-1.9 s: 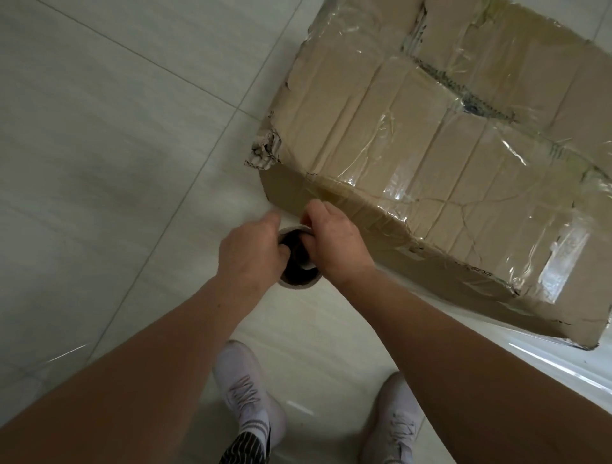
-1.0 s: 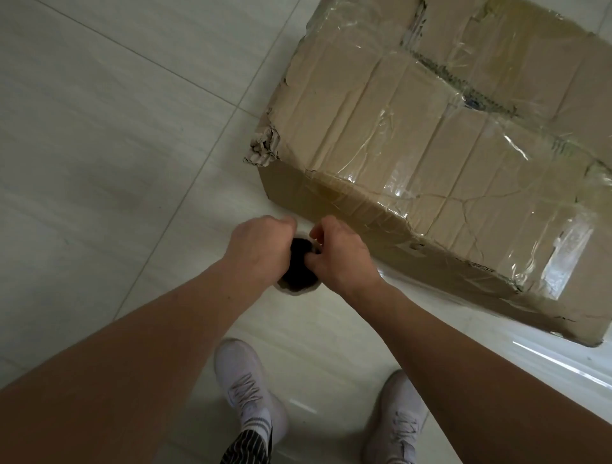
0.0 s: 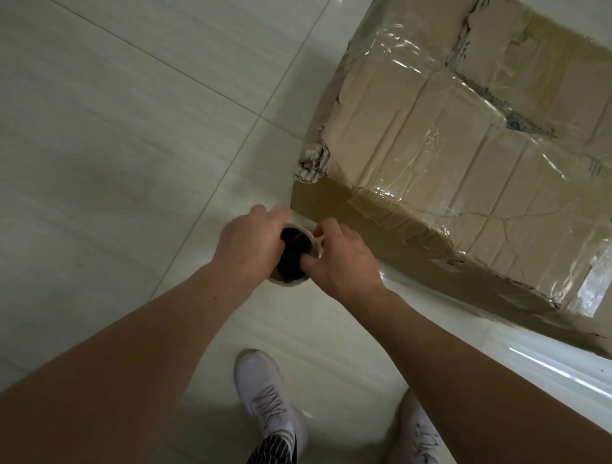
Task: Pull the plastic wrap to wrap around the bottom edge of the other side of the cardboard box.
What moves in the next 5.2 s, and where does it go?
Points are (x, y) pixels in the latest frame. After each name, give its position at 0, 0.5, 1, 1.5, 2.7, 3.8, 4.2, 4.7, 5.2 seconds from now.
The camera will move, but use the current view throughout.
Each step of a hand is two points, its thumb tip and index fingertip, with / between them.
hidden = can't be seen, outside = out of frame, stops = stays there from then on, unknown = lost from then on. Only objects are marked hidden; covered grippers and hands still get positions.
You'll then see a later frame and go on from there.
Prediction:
roll of clear plastic wrap: (294, 253) (300, 248) (306, 261) (256, 239) (231, 169) (218, 168) (212, 144) (212, 167) (203, 155)
left hand: (277, 228)/(275, 216) (289, 230)/(293, 210) (299, 233)/(309, 216) (249, 213)/(255, 207) (224, 154)/(219, 141) (229, 141)/(236, 140) (211, 128)/(214, 120) (215, 142)/(224, 143) (211, 137)/(221, 136)
right hand: (302, 251)/(314, 229) (312, 237)/(319, 222) (318, 251)/(323, 237) (276, 235)/(283, 220) (264, 170)/(265, 164) (254, 174)/(256, 165) (241, 133)/(239, 128) (239, 169)/(251, 163) (227, 147)/(243, 148)

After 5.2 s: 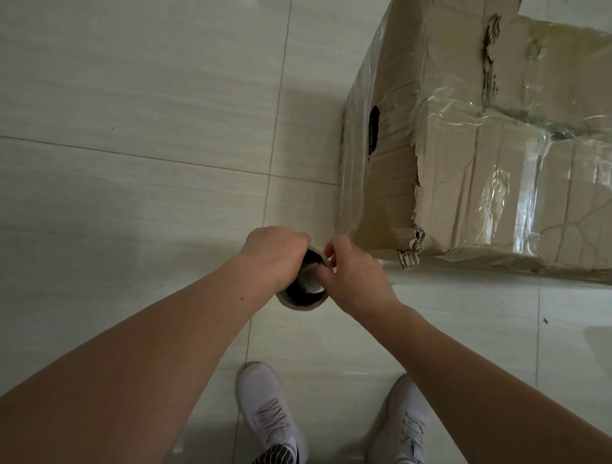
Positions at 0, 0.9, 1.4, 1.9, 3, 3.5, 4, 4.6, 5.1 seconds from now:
roll of clear plastic wrap: (305, 278) (297, 227) (302, 223) (297, 217) (308, 225) (285, 213) stops
left hand: (292, 251)/(297, 243) (277, 199)/(268, 198) (288, 197)/(298, 183) (293, 175)/(302, 168) (314, 190)/(309, 174) (458, 257)/(456, 238) (472, 323)/(470, 314) (463, 284)/(464, 274) (408, 264)/(440, 273)
right hand: (317, 257)/(326, 249) (314, 207)/(316, 207) (312, 217)/(326, 204) (319, 201)/(327, 203) (359, 217)/(349, 183) (537, 250)/(532, 215) (565, 314)/(563, 308) (562, 281)/(553, 281) (557, 278)/(547, 276)

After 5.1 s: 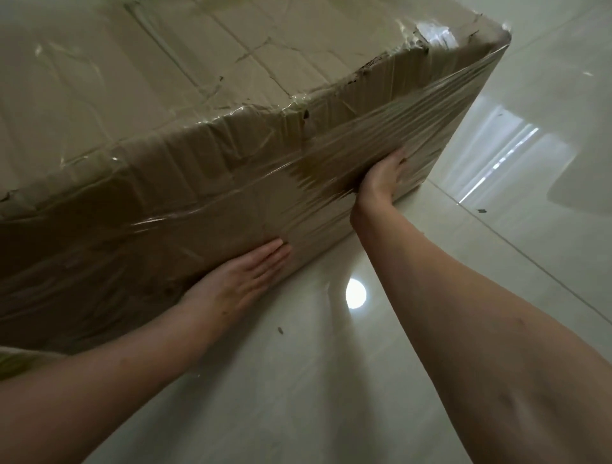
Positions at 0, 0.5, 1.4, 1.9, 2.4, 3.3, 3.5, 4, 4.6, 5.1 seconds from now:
roll of clear plastic wrap: (21, 364) (21, 364) (21, 364) (21, 364) (21, 364) (21, 364) (21, 364) (21, 364) (55, 445) (14, 444)
left hand: (250, 289)/(293, 262) (211, 315)/(267, 284) (195, 298)/(233, 273) (197, 312)/(239, 279) (194, 307)/(227, 278) (170, 355)/(214, 309) outside/(72, 379) unknown
right hand: (404, 151)/(407, 163) (395, 167)/(386, 180) (377, 172)/(385, 184) (358, 175)/(373, 177) (355, 172)/(367, 178) (352, 172)/(363, 186) (270, 171)/(292, 202) unknown

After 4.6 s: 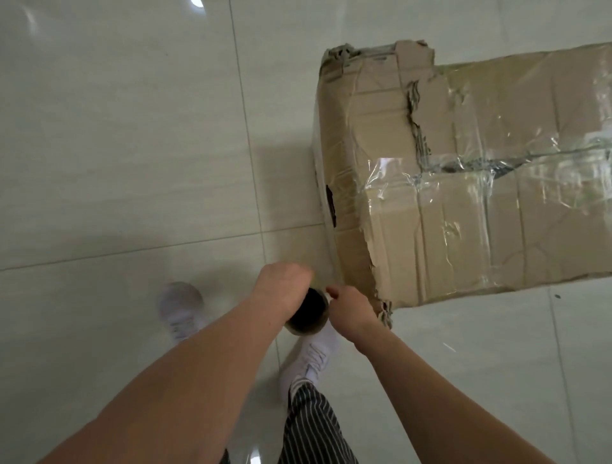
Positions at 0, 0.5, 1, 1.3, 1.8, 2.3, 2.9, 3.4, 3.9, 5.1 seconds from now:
roll of clear plastic wrap: (308, 310) (292, 298) (273, 237) (286, 238) (270, 227) (268, 230) (257, 203) (261, 203) (259, 204) (256, 169)
left hand: (298, 277)/(299, 270) (286, 264)/(298, 252) (250, 208)/(256, 198) (276, 200)/(287, 193) (249, 196)/(252, 190) (245, 201)/(247, 184) (233, 175)/(236, 162) (242, 164)/(254, 150) (261, 159)/(273, 159) (251, 121)/(266, 115)
right hand: (338, 300)/(328, 288) (318, 281)/(313, 280) (288, 226)/(288, 217) (301, 224)/(299, 211) (287, 203)/(282, 196) (273, 216)/(283, 208) (266, 177)/(259, 169) (263, 194)/(274, 189) (271, 196)/(280, 188) (264, 160)/(274, 153)

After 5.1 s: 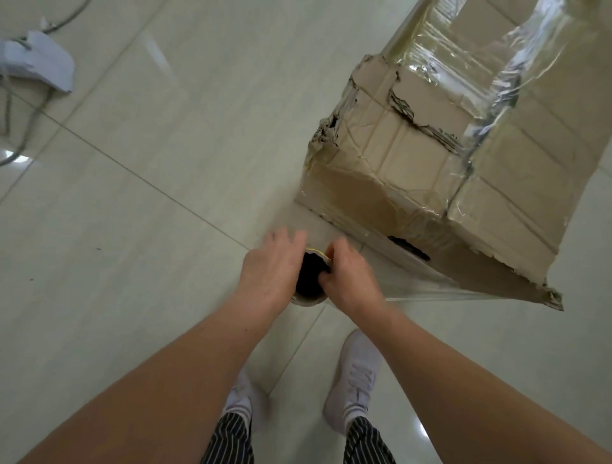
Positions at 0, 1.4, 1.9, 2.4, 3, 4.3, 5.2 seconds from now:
roll of clear plastic wrap: (310, 276) (296, 238) (300, 236) (271, 215) (265, 209) (259, 164) (251, 111)
left hand: (290, 256)/(296, 237) (282, 217)/(289, 199) (290, 216)/(304, 196) (253, 190)/(263, 182) (240, 188)/(241, 174) (236, 144)/(248, 128) (228, 79)/(238, 70)
right hand: (327, 271)/(327, 257) (309, 237)/(314, 224) (312, 240)/(319, 230) (288, 208)/(287, 199) (275, 208)/(291, 200) (277, 167)/(279, 159) (262, 118)/(280, 120)

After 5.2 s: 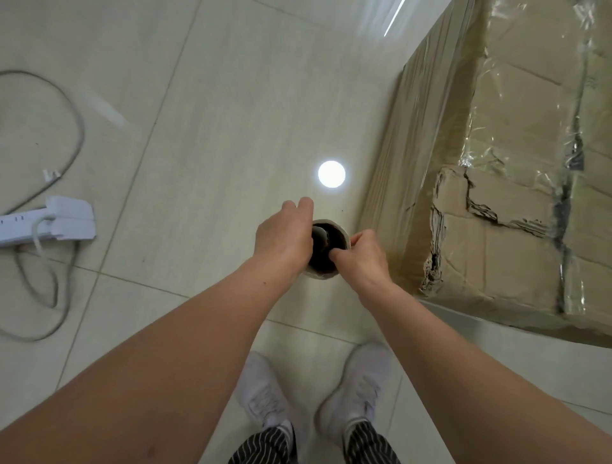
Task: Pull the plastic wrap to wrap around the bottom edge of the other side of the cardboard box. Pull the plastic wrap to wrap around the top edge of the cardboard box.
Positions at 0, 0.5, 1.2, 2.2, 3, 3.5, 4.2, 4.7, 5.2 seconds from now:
roll of clear plastic wrap: (324, 249) (314, 259) (325, 214) (332, 182) (327, 180) (332, 171) (311, 150) stops
left hand: (298, 229)/(302, 214) (325, 214)/(331, 207) (309, 154)/(313, 145) (325, 118)/(330, 111) (337, 108)/(342, 106) (341, 98)/(345, 95) (397, 170)/(416, 158) (452, 371)/(456, 371) (410, 324)/(427, 320)
right hand: (336, 250)/(348, 241) (350, 243)/(351, 231) (344, 170)/(352, 159) (359, 143)/(361, 140) (352, 132)/(357, 134) (356, 121)/(361, 118) (506, 142)/(514, 119) (590, 328)/(607, 316) (520, 331)/(525, 332)

